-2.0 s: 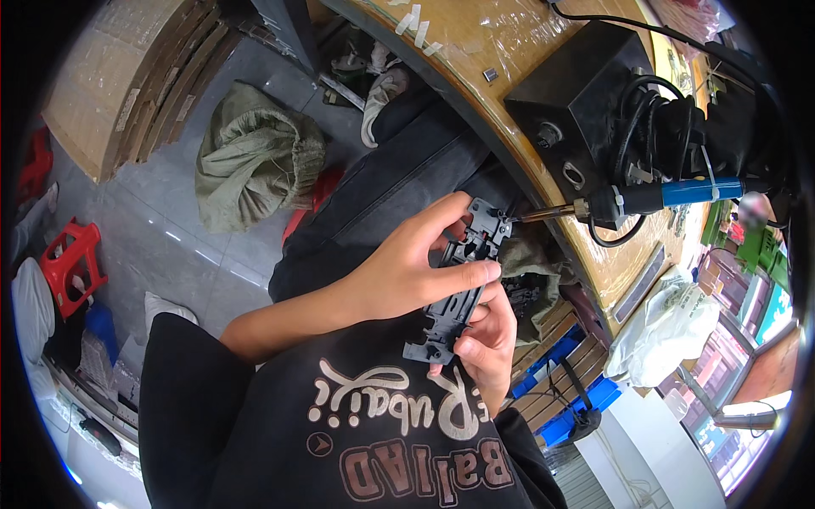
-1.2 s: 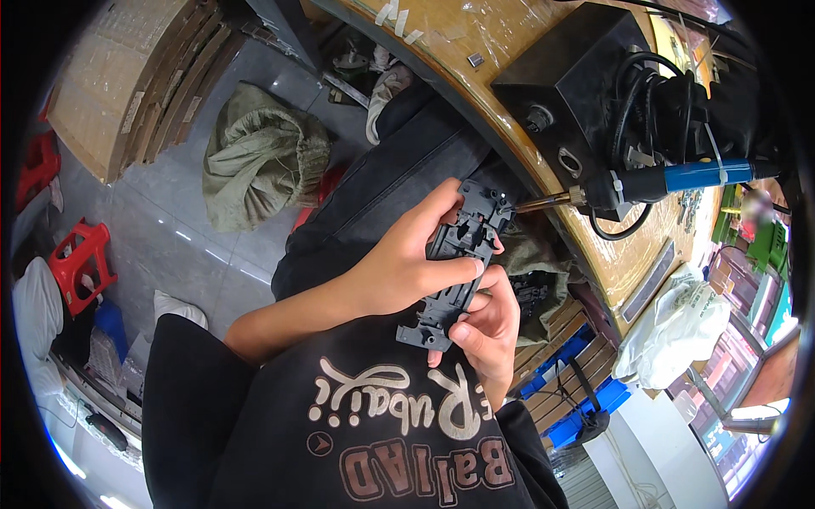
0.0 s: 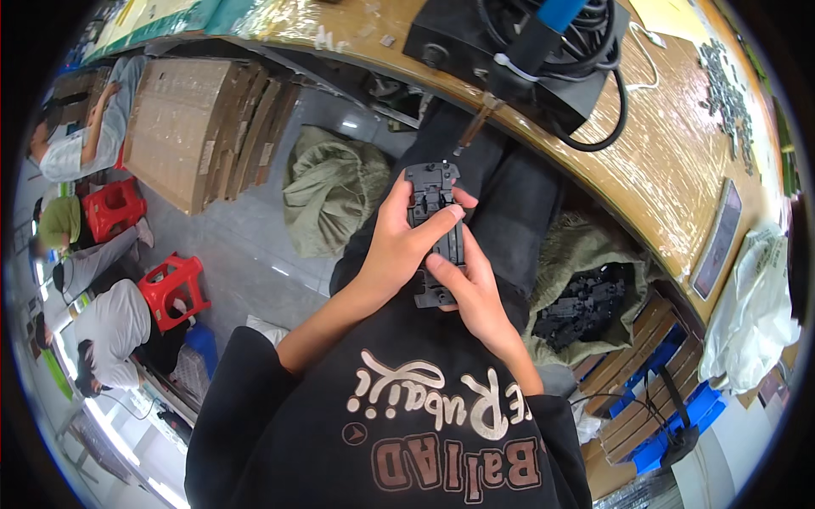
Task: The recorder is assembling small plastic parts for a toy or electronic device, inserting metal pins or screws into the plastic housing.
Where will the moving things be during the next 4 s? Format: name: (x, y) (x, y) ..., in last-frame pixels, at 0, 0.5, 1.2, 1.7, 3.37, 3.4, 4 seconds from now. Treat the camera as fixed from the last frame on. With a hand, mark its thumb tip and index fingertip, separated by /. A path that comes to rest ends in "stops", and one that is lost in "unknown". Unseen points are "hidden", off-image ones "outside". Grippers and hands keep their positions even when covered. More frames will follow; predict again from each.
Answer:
black plastic toy car chassis: (437, 234) (443, 223) (471, 229) hidden hidden hidden hidden
left hand: (455, 210)/(449, 183) (462, 196)/(458, 162) (460, 197)/(461, 175) (364, 150)/(367, 144) (254, 4)/outside (249, 5)/outside outside
right hand: (434, 262)/(438, 222) (446, 245)/(445, 201) (478, 241)/(477, 222) (591, 317)/(597, 330) (722, 129)/(727, 137) (723, 129)/(728, 137) (723, 121)/(729, 126)

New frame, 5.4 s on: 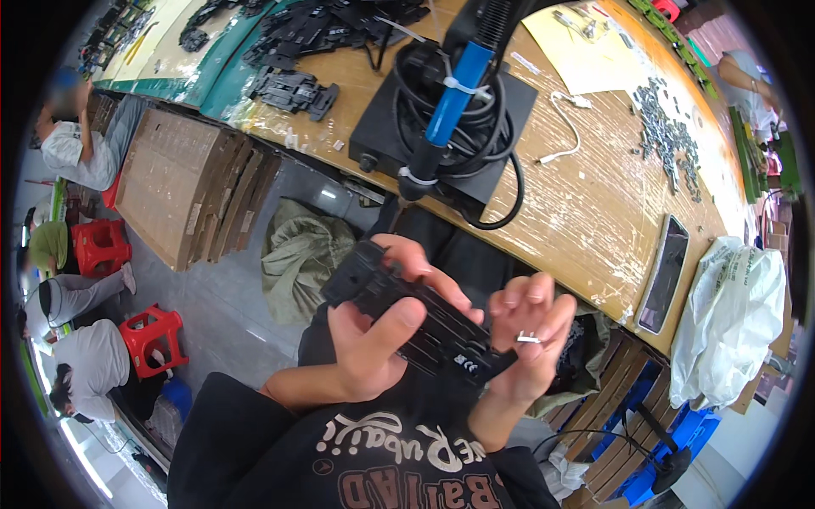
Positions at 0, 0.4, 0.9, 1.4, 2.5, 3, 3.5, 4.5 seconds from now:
black plastic toy car chassis: (418, 318) (424, 334) (405, 358) (443, 382) (391, 311) stops
small silver metal clip: (527, 338) (523, 362) (510, 348) (532, 358) (402, 246) stops
left hand: (425, 311)/(420, 267) (402, 340)/(391, 292) (378, 376)/(368, 336) (458, 395)/(449, 356) (402, 285)/(396, 266) (397, 281)/(391, 263) unknown
right hand: (525, 359)/(543, 335) (534, 377)/(540, 354) (513, 361)/(526, 349) (540, 362)/(551, 353) (410, 346)/(412, 308) (408, 343)/(411, 304) unknown

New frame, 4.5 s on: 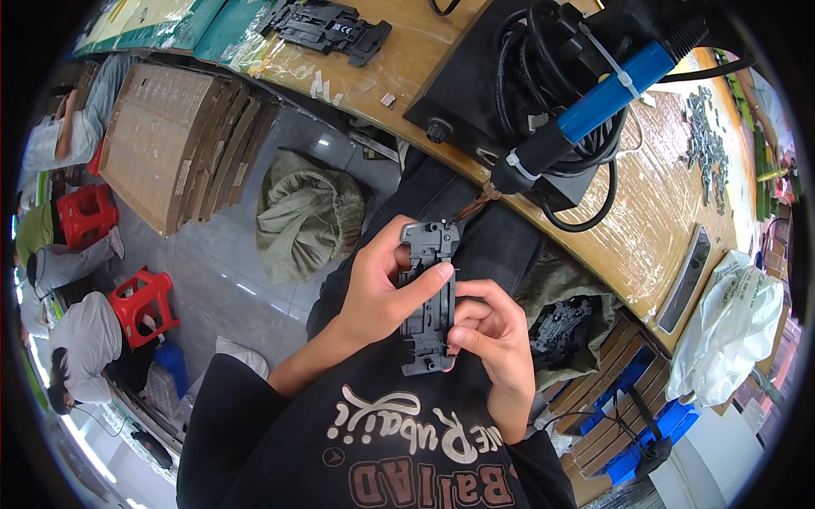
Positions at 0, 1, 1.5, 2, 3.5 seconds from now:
black plastic toy car chassis: (429, 298) (427, 291) (428, 295) (427, 288) (505, 365)
small silver metal clip: (443, 225) (440, 215) (440, 214) (435, 209) hidden
left hand: (445, 270)/(434, 248) (445, 257)/(434, 237) (446, 256)/(432, 238) (442, 253)/(430, 229) (497, 349)/(529, 318)
right hand: (452, 333)/(453, 290) (453, 323)/(454, 283) (455, 322)/(454, 283) (455, 315)/(454, 279) (489, 392)/(511, 362)

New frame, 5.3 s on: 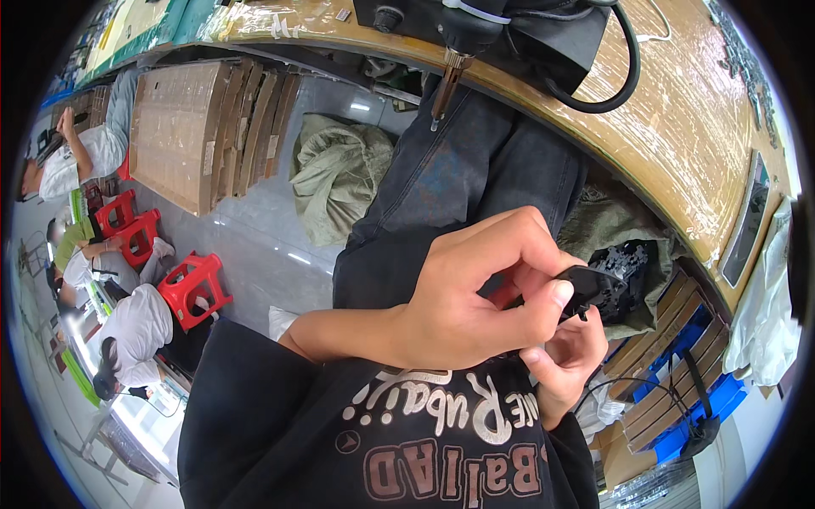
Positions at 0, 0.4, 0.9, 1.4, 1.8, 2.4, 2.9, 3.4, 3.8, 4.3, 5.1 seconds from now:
black plastic toy car chassis: (541, 312) (532, 310) (453, 235) (446, 222) (448, 222) (452, 222) (458, 223) hidden hidden hidden hidden
black plastic toy car chassis: outside outside outside outside outside outside outside outside outside (213, 89) (488, 238)
left hand: (548, 294)/(562, 273) (532, 291)/(543, 244) (449, 228)/(450, 185) (442, 213)/(445, 171) (445, 213)/(448, 171) (447, 215)/(449, 171) (459, 215)/(460, 175) (270, 98)/(270, 84) (261, 11)/outside (186, 94)/(196, 76) (516, 286)/(502, 207)
right hand: (523, 352)/(556, 315) (523, 366)/(546, 307) (467, 276)/(470, 239) (459, 264)/(463, 224) (464, 266)/(468, 224) (466, 267)/(471, 224) (472, 263)/(477, 226) (616, 290)/(622, 296) (629, 305)/(643, 306) (733, 93)/(736, 80) (710, 150)/(710, 139)

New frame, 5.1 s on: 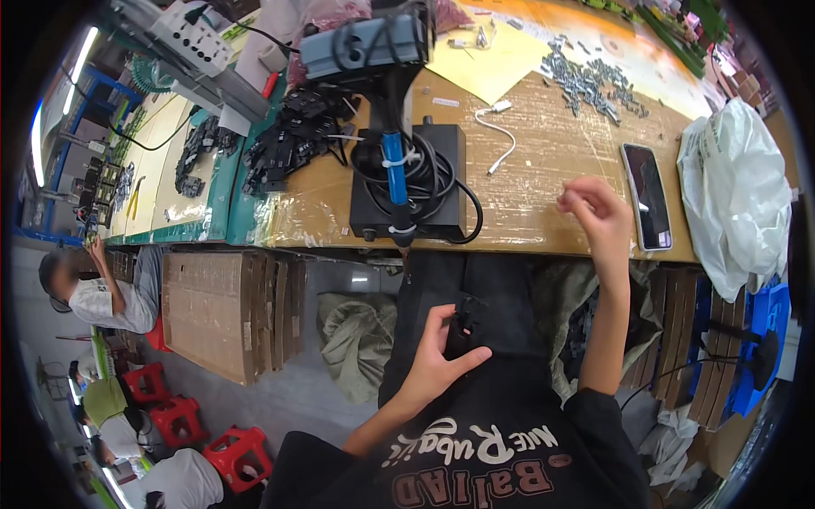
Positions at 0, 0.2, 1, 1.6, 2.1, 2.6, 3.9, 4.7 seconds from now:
black plastic toy car chassis: (461, 333) (475, 345) (480, 367) (479, 366) (477, 365) (476, 363) (468, 367) (456, 372)
small silver metal clip: (560, 205) (531, 277) (523, 332) (518, 330) (513, 330) (511, 327) (493, 343) (489, 338)
left hand: (488, 352)/(463, 313) (498, 360)/(475, 314) (490, 347)/(507, 348) (490, 352)/(501, 351) (488, 353)/(498, 350) (488, 351)/(498, 347) (478, 379)/(482, 348) (464, 363)/(484, 354)
right hand: (569, 198)/(566, 192) (540, 278)/(539, 266) (537, 332)/(543, 318) (538, 333)/(543, 322) (536, 336)/(538, 324) (531, 339)/(535, 323) (503, 346)/(497, 325) (496, 344)/(497, 327)

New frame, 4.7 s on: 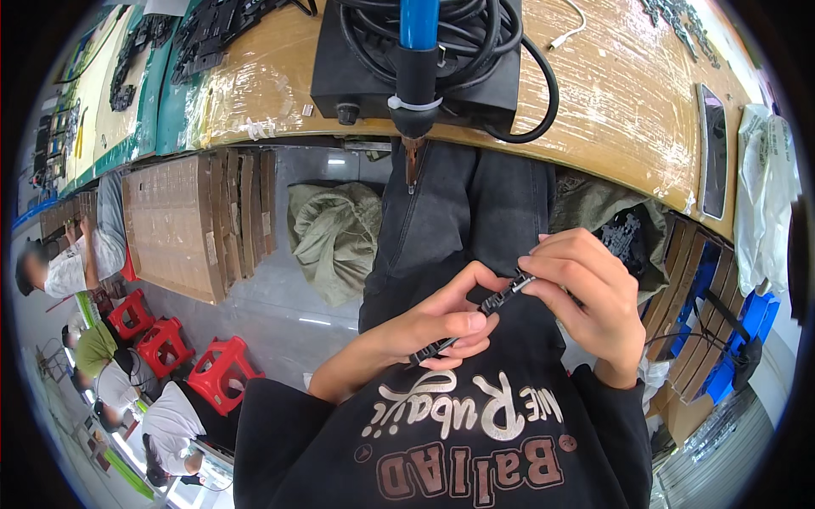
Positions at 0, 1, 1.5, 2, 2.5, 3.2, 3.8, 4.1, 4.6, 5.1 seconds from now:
black plastic toy car chassis: (469, 319) (484, 331) (440, 332) (414, 270) (420, 265) (420, 260) (418, 258) (418, 257) (576, 247) hidden
small silver metal clip: (523, 282) (538, 301) (468, 244) (410, 201) (419, 190) (417, 184) (414, 179) (412, 177) hidden hidden
left hand: (486, 314)/(507, 296) (494, 337)/(520, 309) (451, 321)/(498, 306) (426, 250)/(419, 218) (431, 239)/(419, 211) (432, 235)/(419, 205) (429, 233)/(415, 200) (430, 231)/(414, 200) (510, 273)/(495, 246) (640, 454)/(645, 439)
right hand: (531, 290)/(539, 270) (540, 303)/(553, 289) (505, 304)/(502, 288) (464, 258)/(461, 218) unknown

